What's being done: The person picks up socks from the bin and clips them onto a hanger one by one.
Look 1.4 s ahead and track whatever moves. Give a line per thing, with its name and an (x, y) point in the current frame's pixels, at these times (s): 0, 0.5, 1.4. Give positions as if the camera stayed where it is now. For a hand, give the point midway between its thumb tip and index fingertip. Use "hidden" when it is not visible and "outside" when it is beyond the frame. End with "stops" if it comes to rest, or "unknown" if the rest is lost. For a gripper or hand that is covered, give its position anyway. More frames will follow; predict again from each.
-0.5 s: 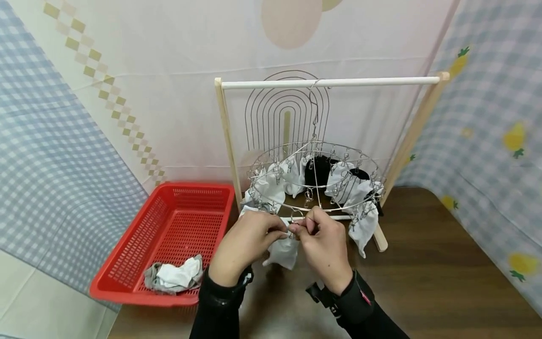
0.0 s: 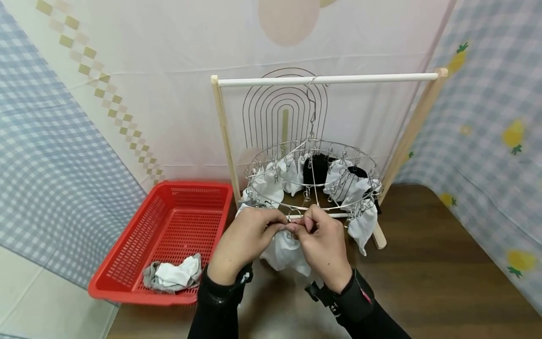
white sock: (286, 252) (282, 244) (273, 240)
left hand: (289, 226) (273, 226) (280, 208)
right hand: (303, 228) (326, 216) (303, 226)

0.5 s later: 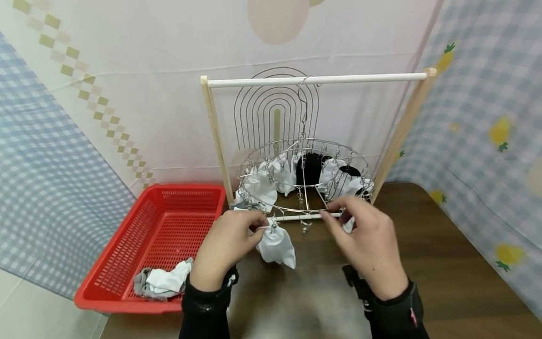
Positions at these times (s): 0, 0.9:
left hand: (267, 228) (275, 210)
right hand: (321, 217) (298, 228)

